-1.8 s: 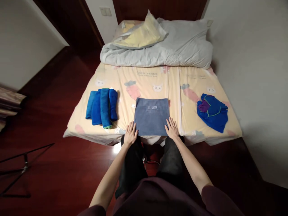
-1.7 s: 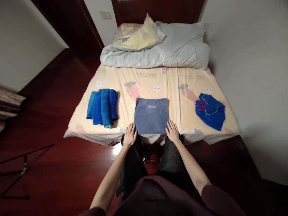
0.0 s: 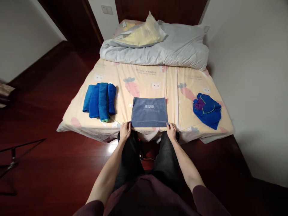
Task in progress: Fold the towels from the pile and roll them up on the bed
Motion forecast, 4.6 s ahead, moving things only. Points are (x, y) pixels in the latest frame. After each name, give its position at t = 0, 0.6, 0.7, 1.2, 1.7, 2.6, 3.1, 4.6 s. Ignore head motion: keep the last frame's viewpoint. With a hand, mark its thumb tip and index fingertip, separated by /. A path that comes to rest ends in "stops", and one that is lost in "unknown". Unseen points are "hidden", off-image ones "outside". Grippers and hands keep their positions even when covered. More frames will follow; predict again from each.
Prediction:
left hand: (130, 123)/(131, 126) (130, 123)/(131, 124) (130, 123)/(131, 124) (131, 123)/(129, 121) (130, 125)/(133, 120) (133, 127)/(134, 120) (130, 126)/(134, 120) (129, 124)/(131, 122)

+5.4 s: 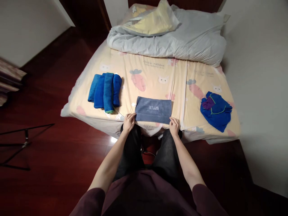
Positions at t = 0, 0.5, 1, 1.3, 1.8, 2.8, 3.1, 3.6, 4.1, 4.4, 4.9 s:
gray-blue towel with white lettering: (153, 110) (153, 110) (153, 110) (153, 110) (153, 112) (153, 115) (153, 115) (154, 115) (153, 115) (153, 114) (153, 119)
left hand: (134, 117)/(138, 114) (138, 121)/(137, 114) (134, 120)/(137, 114) stops

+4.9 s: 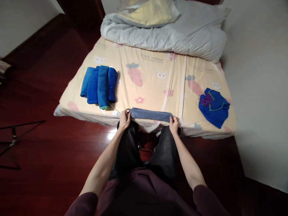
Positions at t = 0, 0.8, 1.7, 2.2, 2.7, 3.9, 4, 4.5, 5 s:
gray-blue towel with white lettering: (151, 115) (150, 115) (152, 115) (148, 112) (148, 101) (117, 82) (117, 81) (119, 85) (118, 86)
left hand: (130, 113)/(129, 109) (131, 111)/(132, 108) (143, 123)/(143, 123) unknown
right hand: (171, 117)/(170, 119) (169, 115)/(169, 116) (168, 113)/(168, 111) (161, 117)/(161, 111) (150, 112)/(156, 94) (94, 70)/(105, 63) (95, 70)/(107, 63) (99, 77)/(110, 73) (99, 80)/(110, 76)

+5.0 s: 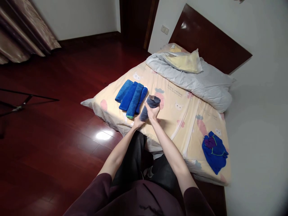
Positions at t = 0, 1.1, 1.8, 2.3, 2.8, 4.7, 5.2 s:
gray-blue towel with white lettering: (150, 106) (144, 100) (143, 99) (142, 100) (140, 102) stops
blue towel with green trim: (218, 146) (218, 146) (218, 146) (217, 148) (223, 148) (134, 159) (116, 147)
left hand: (146, 121)/(143, 114) (148, 124)/(150, 118) (150, 111)/(149, 107) unknown
right hand: (146, 101)/(151, 99) (147, 117)/(153, 112) (179, 146)/(180, 142) (217, 155)/(218, 153) (217, 148)/(215, 145) (162, 185)/(158, 185) (165, 207)/(165, 211)

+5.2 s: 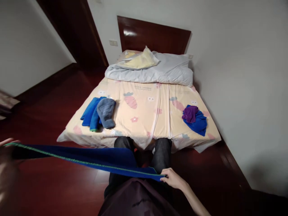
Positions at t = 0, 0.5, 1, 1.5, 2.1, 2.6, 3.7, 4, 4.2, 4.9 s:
blue towel with green trim: (92, 158) (107, 150) (141, 128) (147, 135) (152, 103) (147, 105) (147, 116) stops
right hand: (159, 181)/(160, 184) (175, 137)/(173, 138) (197, 123)/(197, 122) (208, 123)/(208, 121) (192, 93)/(192, 92) (182, 113)/(182, 113) (161, 121)/(158, 116) (143, 121)/(142, 114) (146, 121)/(144, 115) (173, 121)/(172, 118)

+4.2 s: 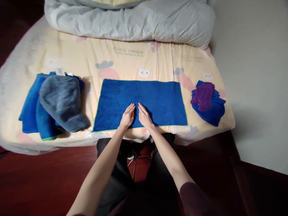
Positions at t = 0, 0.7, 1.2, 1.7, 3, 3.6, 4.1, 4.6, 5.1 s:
left hand: (133, 111)/(137, 105) (102, 110)/(105, 105) (146, 105)/(146, 97) (121, 94)/(116, 87) (117, 85)/(113, 78) (115, 110)/(110, 102) (113, 120)/(109, 111) (106, 139)/(104, 128) (104, 136)/(102, 128)
right hand: (141, 111)/(138, 102) (180, 109)/(179, 103) (149, 103)/(146, 96) (171, 96)/(173, 91) (170, 87)/(173, 81) (176, 97)/(178, 91) (181, 114)/(179, 106) (180, 117)/(179, 110) (144, 131)/(144, 129)

